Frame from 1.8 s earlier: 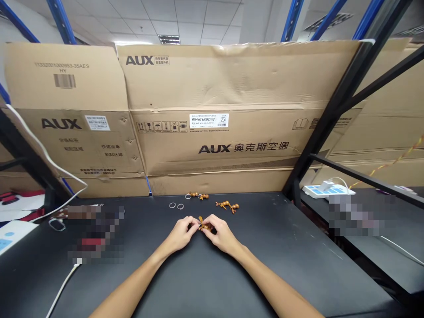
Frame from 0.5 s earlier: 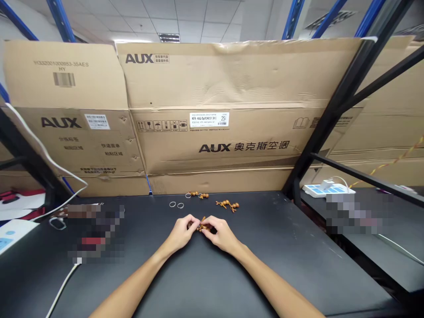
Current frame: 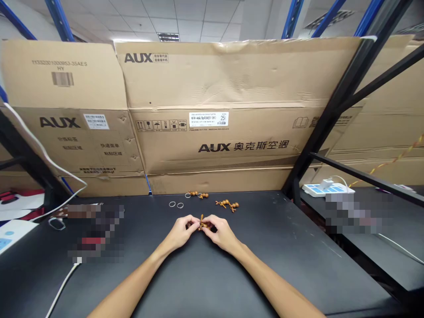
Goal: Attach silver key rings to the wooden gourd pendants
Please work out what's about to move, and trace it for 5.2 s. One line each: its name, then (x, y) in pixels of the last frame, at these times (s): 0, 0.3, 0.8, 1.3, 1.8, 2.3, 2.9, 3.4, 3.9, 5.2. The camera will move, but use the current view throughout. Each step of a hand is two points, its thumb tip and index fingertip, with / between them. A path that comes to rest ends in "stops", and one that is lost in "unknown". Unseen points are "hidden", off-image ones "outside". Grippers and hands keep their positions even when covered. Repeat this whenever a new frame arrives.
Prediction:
wooden gourd pendant: (206, 225) (206, 224) (205, 226) (205, 225) (207, 226) (207, 226) (207, 226) (207, 224) (205, 226) (204, 198)
silver key ring: (199, 225) (199, 225) (201, 225) (202, 227) (198, 224) (199, 227) (200, 226) (201, 226) (199, 225) (199, 197)
left hand: (200, 223)/(200, 228) (200, 223)/(201, 228) (201, 224)/(201, 230) (201, 225)/(201, 232) (197, 226)/(197, 230) (201, 230)/(197, 235) (199, 227)/(200, 232) (201, 230)/(201, 235) (201, 230)/(200, 231) (195, 224)/(194, 213)
right hand: (204, 228)/(201, 225) (203, 226)/(200, 224) (204, 224)/(202, 226) (205, 226)/(204, 228) (204, 227)/(204, 227) (205, 226)/(205, 226) (206, 224)/(206, 226) (208, 222)/(208, 224) (204, 229)/(206, 230) (208, 223)/(207, 210)

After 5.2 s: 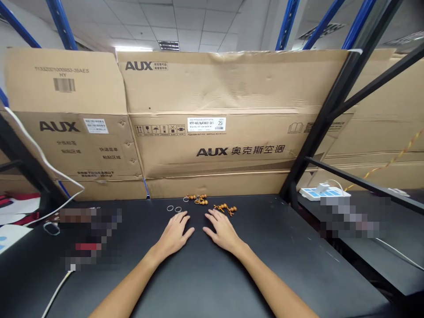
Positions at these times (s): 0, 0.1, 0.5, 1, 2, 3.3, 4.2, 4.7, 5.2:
wooden gourd pendant: (221, 208) (222, 207) (211, 218) (204, 233) (203, 231) (200, 233) (201, 233) (202, 231) (203, 231)
silver key ring: (178, 209) (179, 209) (191, 219) (194, 228) (194, 223) (196, 225) (196, 228) stops
left hand: (193, 229)/(192, 217) (190, 226)/(187, 214) (193, 228)/(197, 223) (194, 229)/(197, 231) (194, 225)/(195, 231) (195, 227)/(201, 227) (196, 228)/(199, 232) (196, 228)/(199, 233) (198, 232)/(193, 238)
right hand: (206, 228)/(205, 215) (213, 220)/(212, 208) (215, 220)/(207, 215) (211, 230)/(202, 227) (207, 232)/(200, 229) stops

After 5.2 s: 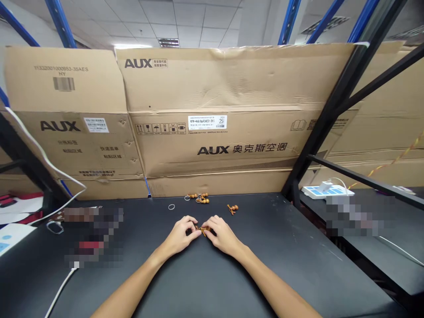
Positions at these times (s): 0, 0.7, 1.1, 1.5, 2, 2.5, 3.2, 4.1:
wooden gourd pendant: (205, 230) (204, 229) (204, 229) (205, 228) (204, 230) (205, 229) (205, 228) (198, 203)
left hand: (199, 231)/(195, 237) (196, 230)/(197, 233) (197, 231)/(197, 235) (197, 231)/(197, 235) (199, 232)/(196, 236) (198, 230)/(197, 235) (198, 230)/(200, 235) (198, 231)/(198, 219)
right hand: (205, 230)/(202, 230) (206, 230)/(203, 230) (206, 229)/(203, 228) (206, 228)/(203, 227) (206, 229)/(202, 228) (206, 228)/(204, 227) (205, 229)/(204, 227) (205, 230)/(205, 218)

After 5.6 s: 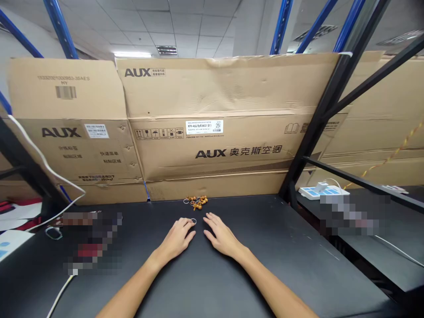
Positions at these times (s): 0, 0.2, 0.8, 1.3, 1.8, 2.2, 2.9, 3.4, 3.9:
silver key ring: (193, 221) (196, 228) (194, 228) (195, 229) (194, 236) (196, 233) stops
left hand: (194, 232)/(198, 226) (196, 233)/(198, 233) (195, 232)/(195, 236) (196, 232)/(199, 228) (196, 237)/(195, 234) (198, 232)/(194, 237) (196, 228)/(196, 235) stops
right hand: (207, 231)/(204, 218) (209, 229)/(198, 221) (208, 231)/(204, 229) stops

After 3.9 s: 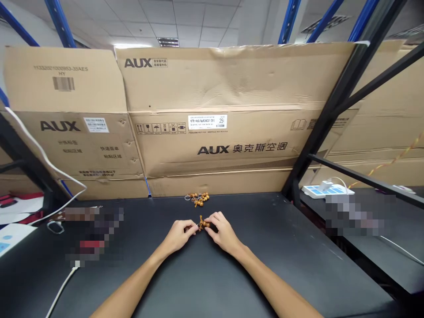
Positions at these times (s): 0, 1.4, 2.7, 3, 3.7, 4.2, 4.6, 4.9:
wooden gourd pendant: (204, 224) (204, 224) (205, 224) (204, 227) (206, 224) (202, 205) stops
left hand: (198, 226)/(199, 234) (199, 229)/(200, 234) (199, 230)/(200, 235) (198, 228)/(197, 235) (198, 230)/(199, 232) (198, 231)/(199, 219) stops

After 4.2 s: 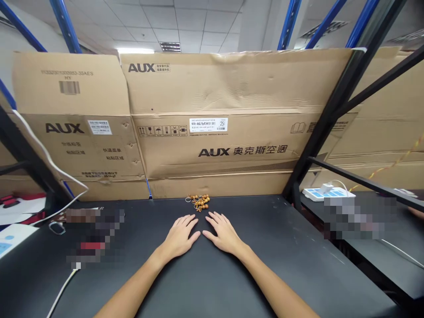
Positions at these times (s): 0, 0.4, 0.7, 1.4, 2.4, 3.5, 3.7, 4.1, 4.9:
wooden gourd pendant: (200, 204) (200, 204) (200, 204) (200, 204) (202, 219) stops
wooden gourd pendant: (203, 208) (203, 208) (203, 208) (203, 208) (206, 227) (204, 233) (204, 230) (205, 230) (217, 221)
silver key ring: hidden hidden hidden hidden hidden (201, 232) (201, 231) (202, 231) (186, 218)
left hand: (198, 233)/(199, 220) (198, 233)/(199, 220) (198, 233)/(199, 220) (200, 230)/(199, 215) (201, 235)/(205, 231) (200, 233)/(201, 237) (201, 234)/(199, 238) (201, 235)/(200, 239) (187, 223)/(190, 221)
right hand: (204, 232)/(205, 218) (204, 232)/(205, 218) (205, 232)/(205, 218) (204, 232)/(205, 217) (209, 227)/(205, 226) (206, 229)/(203, 232) (207, 229)/(203, 231) (208, 228)/(205, 229) (220, 219)/(214, 218)

